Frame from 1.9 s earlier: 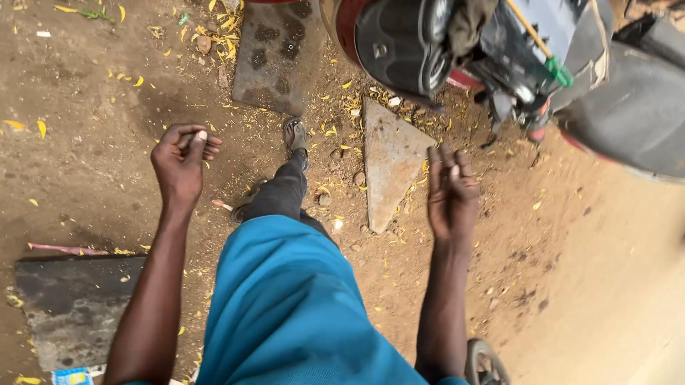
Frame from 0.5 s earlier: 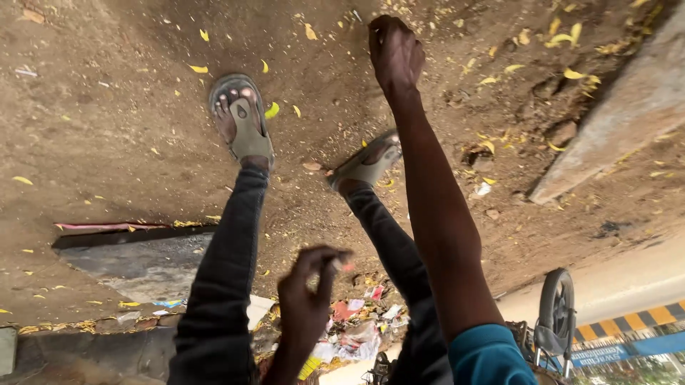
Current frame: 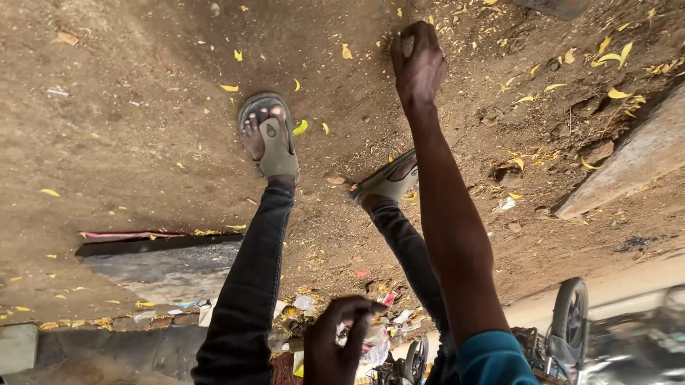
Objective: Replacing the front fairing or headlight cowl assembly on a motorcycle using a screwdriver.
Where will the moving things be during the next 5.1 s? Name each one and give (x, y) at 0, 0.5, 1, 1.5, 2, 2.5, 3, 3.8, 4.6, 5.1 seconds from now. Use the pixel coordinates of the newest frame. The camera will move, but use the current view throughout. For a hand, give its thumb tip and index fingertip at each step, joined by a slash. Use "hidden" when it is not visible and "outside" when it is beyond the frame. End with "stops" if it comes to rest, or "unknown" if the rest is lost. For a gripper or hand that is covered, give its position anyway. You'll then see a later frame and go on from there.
small silver bolt: (441, 147) outside hidden hidden hidden hidden hidden hidden hidden hidden
left hand: (368, 315)/(369, 307) (330, 376)/(333, 356) unknown
right hand: (401, 37)/(404, 33) outside unknown

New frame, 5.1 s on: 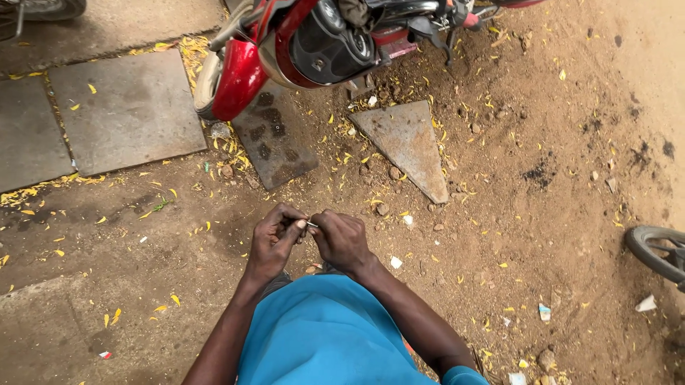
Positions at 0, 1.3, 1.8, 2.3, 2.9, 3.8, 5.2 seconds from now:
small silver bolt: (311, 225) (383, 170) (379, 120) (383, 117) (381, 187) (219, 179) hidden
left hand: (303, 224)/(305, 224) (378, 169)/(382, 168) (373, 115)/(375, 113) (378, 110)/(377, 112) (374, 189)/(376, 184) (214, 183)/(219, 175) (222, 186)/(221, 182)
right hand: (310, 225)/(314, 223) (383, 171)/(385, 178) (379, 121)/(381, 134) (383, 117)/(384, 125) (382, 186)/(380, 186) (222, 179)/(224, 178) (226, 187)/(233, 186)

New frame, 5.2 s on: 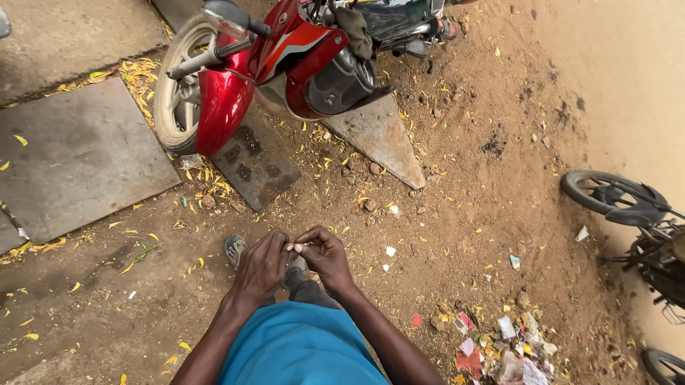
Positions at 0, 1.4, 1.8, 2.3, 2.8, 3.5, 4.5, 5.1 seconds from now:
small silver bolt: hidden (407, 185) hidden hidden hidden (455, 84) (427, 26) (440, 11)
left hand: (288, 246)/(286, 243) (405, 182)/(399, 190) (406, 135)/(403, 141) (418, 112)/(415, 115) (452, 96)/(447, 99) (452, 79)/(448, 90) (408, 26)/(406, 31) (378, 18)/(380, 16)
right hand: (297, 248)/(300, 244) (412, 190)/(414, 187) (417, 139)/(417, 135) (427, 115)/(424, 113) (455, 102)/(449, 103) (458, 88)/(457, 84) (430, 29)/(430, 22) (443, 11)/(442, 8)

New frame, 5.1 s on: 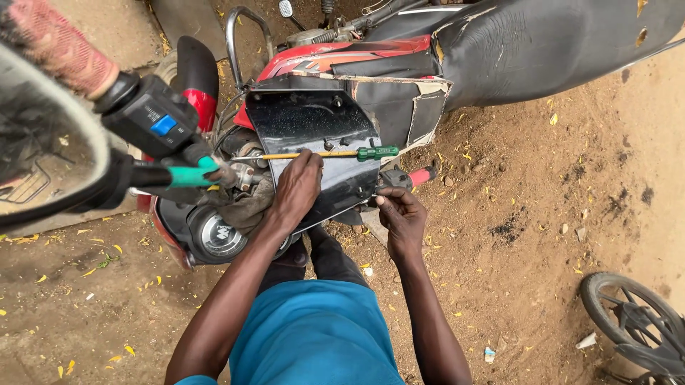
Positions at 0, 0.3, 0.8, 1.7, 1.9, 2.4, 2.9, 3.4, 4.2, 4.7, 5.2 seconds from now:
small silver bolt: (375, 196) (375, 190) (382, 187) (365, 181) (365, 186) (380, 199) (377, 209) (379, 214) (377, 217) (401, 204) (408, 210)
left hand: (311, 167)/(315, 163) (309, 152)/(321, 144) (316, 147)/(324, 142) (356, 179)/(361, 169) (357, 188)/(362, 171) (349, 194)/(358, 184) (356, 207)/(366, 194) (363, 213)/(372, 201) (360, 215)/(368, 203) (310, 168)/(317, 157) (301, 135)/(312, 128)
right hand: (377, 199)/(380, 192) (380, 191)/(382, 186) (387, 191)/(387, 185) (370, 184)/(373, 173) (369, 187)/(372, 177) (382, 204)/(391, 191) (378, 218)/(386, 210) (370, 223)/(388, 210) (369, 227)/(386, 211) (401, 208)/(410, 202) (411, 213)/(417, 209)

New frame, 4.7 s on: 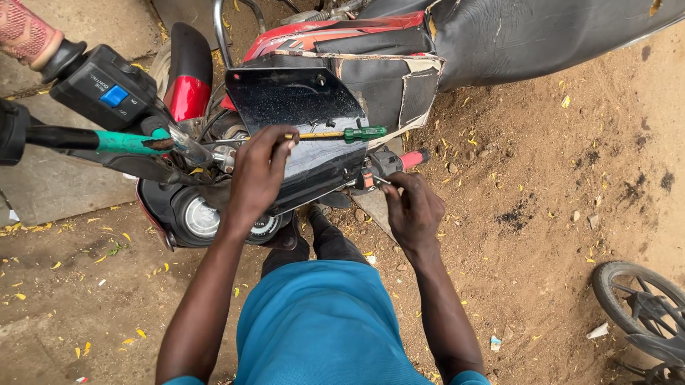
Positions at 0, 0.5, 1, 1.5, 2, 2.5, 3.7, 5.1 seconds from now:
small silver bolt: (381, 181) (392, 188) (388, 179) (390, 177) (383, 181) hidden hidden (337, 220)
left hand: (290, 145)/(296, 134) (287, 115)/(298, 108) (296, 131)/(301, 125) (296, 123)/(299, 114) (288, 133)/(290, 126) (322, 146)/(321, 140) (255, 274)/(256, 262) (309, 120)/(310, 113)
right hand: (382, 184)/(391, 178) (396, 191)/(401, 188) (390, 181)/(396, 175) (395, 178)/(398, 172) (388, 180)/(389, 174) (402, 174)/(401, 177) (294, 244)/(287, 231) (337, 218)/(339, 213)

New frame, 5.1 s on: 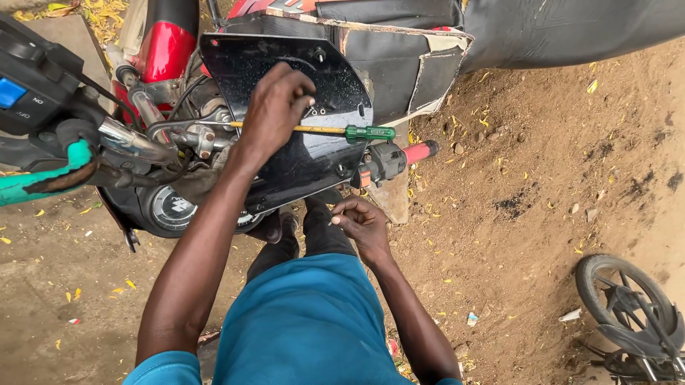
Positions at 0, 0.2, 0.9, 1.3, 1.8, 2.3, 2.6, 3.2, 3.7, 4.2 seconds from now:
small silver bolt: (332, 221) (345, 212) (317, 205) (279, 196) (272, 200) (276, 208) (279, 210) (272, 227) (281, 234) (274, 232)
small black rubber washer: hidden hidden (327, 204) (331, 202) (322, 203) (317, 190) (314, 197) (303, 226) (296, 227) (289, 228)
left hand: (310, 103)/(312, 95) (287, 97)/(285, 85) (309, 213)/(304, 204) (275, 204)/(276, 203) (268, 205)/(274, 190) (274, 209)/(284, 196) (273, 211)/(282, 196) (264, 230)/(279, 218) (270, 243)/(275, 219) (266, 241)/(261, 235)
right hand: (333, 219)/(335, 213) (345, 213)/(348, 206) (329, 202)/(328, 197) (373, 165)/(320, 153) (353, 169)/(309, 162) (323, 189)/(311, 178) (319, 199)/(306, 183) (308, 229)/(304, 217) (294, 229)/(295, 212) (295, 232)/(296, 214)

